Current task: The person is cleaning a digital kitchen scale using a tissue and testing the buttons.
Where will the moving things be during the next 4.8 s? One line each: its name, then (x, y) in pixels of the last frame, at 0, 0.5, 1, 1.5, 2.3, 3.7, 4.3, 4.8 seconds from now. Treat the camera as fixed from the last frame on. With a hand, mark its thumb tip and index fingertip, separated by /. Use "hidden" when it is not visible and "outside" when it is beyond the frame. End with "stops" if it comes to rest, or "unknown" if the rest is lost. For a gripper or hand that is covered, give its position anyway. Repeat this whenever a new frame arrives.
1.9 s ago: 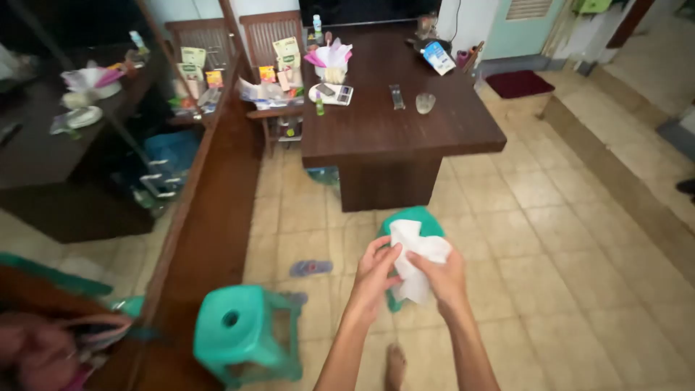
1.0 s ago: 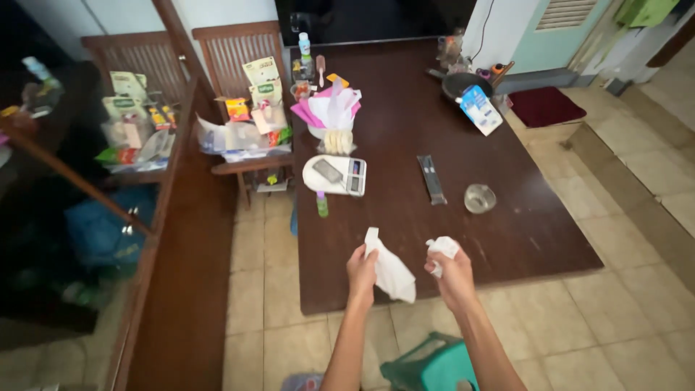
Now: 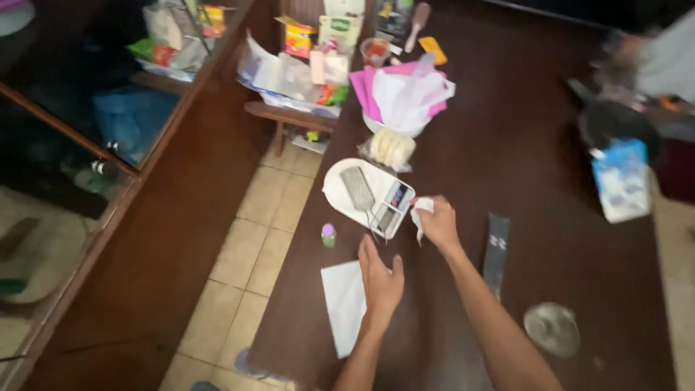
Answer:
white digital kitchen scale: (368, 197) (377, 204) (428, 259) (451, 331) (454, 357) stops
crumpled white tissue wad: (420, 213) (420, 210) (466, 294) (489, 378) outside (495, 346) (496, 348) (499, 351)
small metal grater: (358, 189) (363, 197) (417, 243) (443, 311) (428, 346) (427, 259) (443, 282) (443, 282)
folded white tissue: hidden (338, 201) (395, 235) (428, 301) (420, 339) (420, 339) (430, 338) (414, 288)
left hand: (397, 257)/(366, 236) (396, 237)/(367, 229) (433, 301)/(402, 271) (442, 370)/(420, 343) (410, 389)/(405, 378) (394, 271)/(397, 261) (433, 328)/(430, 315) (405, 282)/(398, 268)
right hand: (420, 205)/(415, 197) (421, 205)/(415, 196) (467, 292)/(467, 288) (488, 378)/(488, 372) outside (484, 336)/(487, 331) (488, 337)/(492, 334) (492, 338)/(496, 337)

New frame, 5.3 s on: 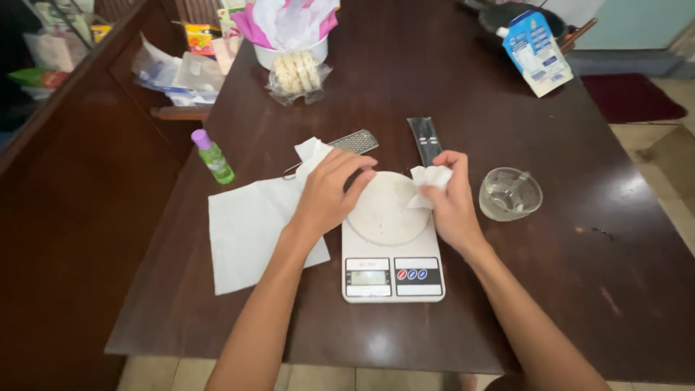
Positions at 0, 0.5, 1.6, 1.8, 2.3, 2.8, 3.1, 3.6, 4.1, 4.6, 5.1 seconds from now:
crumpled white tissue wad: (429, 181) (417, 192) (414, 199) (412, 220) (409, 233) (419, 197) (405, 218) (480, 161) outside hidden outside
left hand: (372, 173)/(370, 163) (367, 175)/(371, 164) (348, 186)/(358, 164) (357, 245)/(357, 160) (364, 249)/(358, 165) (355, 185)/(356, 182) (355, 188)/(360, 178) (355, 127)/(372, 122) outside outside outside
right hand: (428, 182)/(435, 161) (424, 194)/(411, 179) (416, 208)/(407, 198) (410, 221)/(400, 214) (404, 236)/(393, 230) (416, 196)/(413, 187) (401, 218)/(395, 210) (490, 155)/(471, 148) outside unknown

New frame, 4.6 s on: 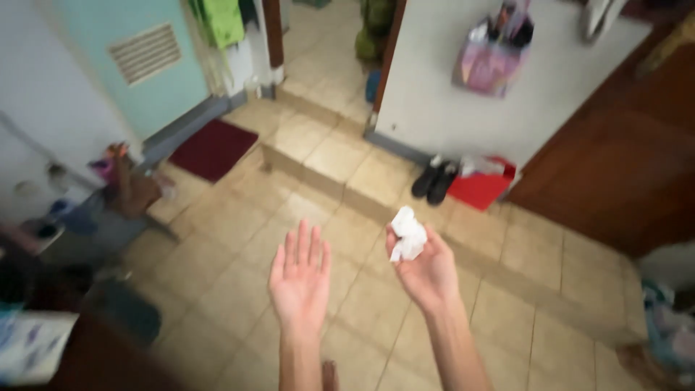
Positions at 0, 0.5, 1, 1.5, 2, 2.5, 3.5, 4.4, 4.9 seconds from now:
crumpled white tissue wad: (407, 235) (385, 63) outside outside outside outside outside (362, 57) (369, 65)
left hand: (279, 248)/(291, 233) (310, 63)/(319, 56) outside outside outside outside outside outside outside
right hand: (425, 227)/(401, 217) (396, 55)/(381, 54) outside outside outside outside outside (356, 53)/(354, 59) (364, 61)/(361, 67)

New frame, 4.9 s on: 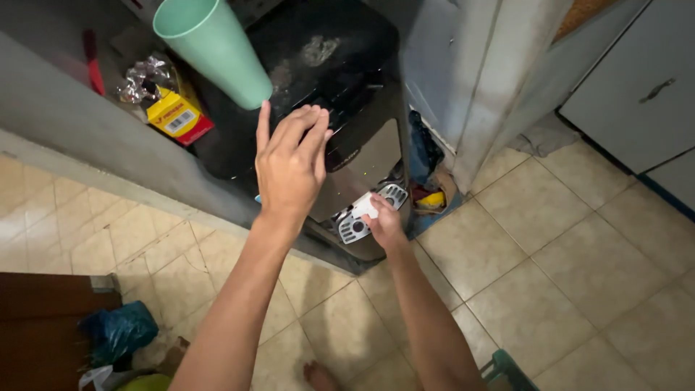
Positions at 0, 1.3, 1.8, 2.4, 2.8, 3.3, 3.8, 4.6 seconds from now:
crumpled white tissue wad: (366, 206) outside outside outside (239, 317) (41, 35) outside outside
left hand: (326, 133)/(325, 113) outside outside outside (201, 368)/(219, 321) (8, 142)/(20, 109) outside outside
right hand: (374, 200)/(371, 193) outside outside outside (236, 281)/(212, 301) (40, 1)/(18, 17) outside outside

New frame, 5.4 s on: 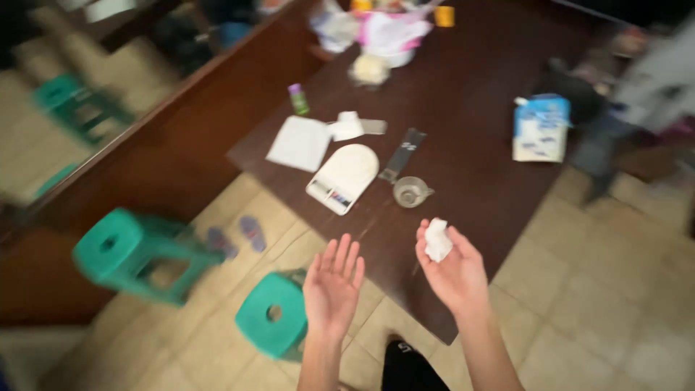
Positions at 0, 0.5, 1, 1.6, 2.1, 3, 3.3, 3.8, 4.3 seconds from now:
crumpled white tissue wad: (437, 240) (434, 214) (383, 183) (374, 155) (370, 165) (365, 175) (373, 166) (367, 173) (357, 174)
left hand: (317, 256)/(337, 240) (340, 179)/(359, 177) (349, 140)/(361, 141) (357, 119)/(365, 119) (359, 118)/(366, 121) (340, 169)/(367, 130) (339, 168)/(371, 135) (346, 160)/(371, 140) (358, 143)/(367, 144)
right hand: (454, 230)/(440, 223) (450, 204)/(441, 194) (391, 173)/(390, 166) (362, 158)/(368, 152) (363, 159)/(366, 155) (358, 179)/(355, 169) (368, 171)/(364, 162) (363, 175)/(360, 165) (352, 179)/(347, 167)

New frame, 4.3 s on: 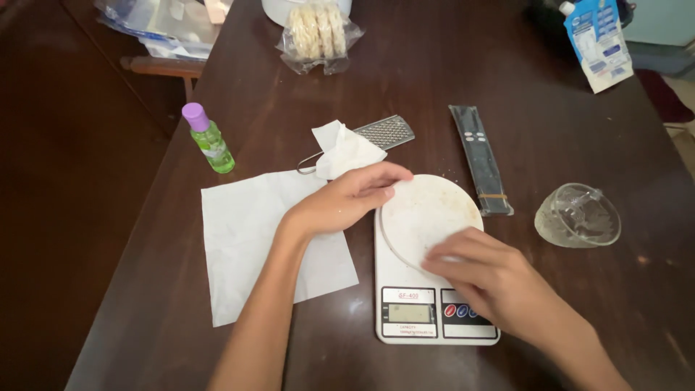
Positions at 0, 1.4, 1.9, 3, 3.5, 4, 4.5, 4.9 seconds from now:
crumpled white tissue wad: (445, 262) (442, 248) hidden (462, 199) (454, 240) stops
long black plastic packet: (481, 161) (481, 161) (481, 161) (481, 161) (481, 161) (500, 141) (508, 140) (508, 140)
left hand: (392, 195)/(409, 187) (385, 247)/(403, 149) (387, 254)/(405, 151) (386, 252)/(404, 155) (383, 248)/(402, 153) (377, 251)/(397, 157) (381, 254)/(400, 158) (384, 252)/(405, 156)
right hand: (452, 282)/(427, 263) (456, 261)/(428, 237) (433, 251)/(414, 234) (461, 206)/(450, 192) (495, 188)/(499, 173) (490, 155)/(498, 136) (522, 251)/(564, 234) (546, 237)/(683, 198)

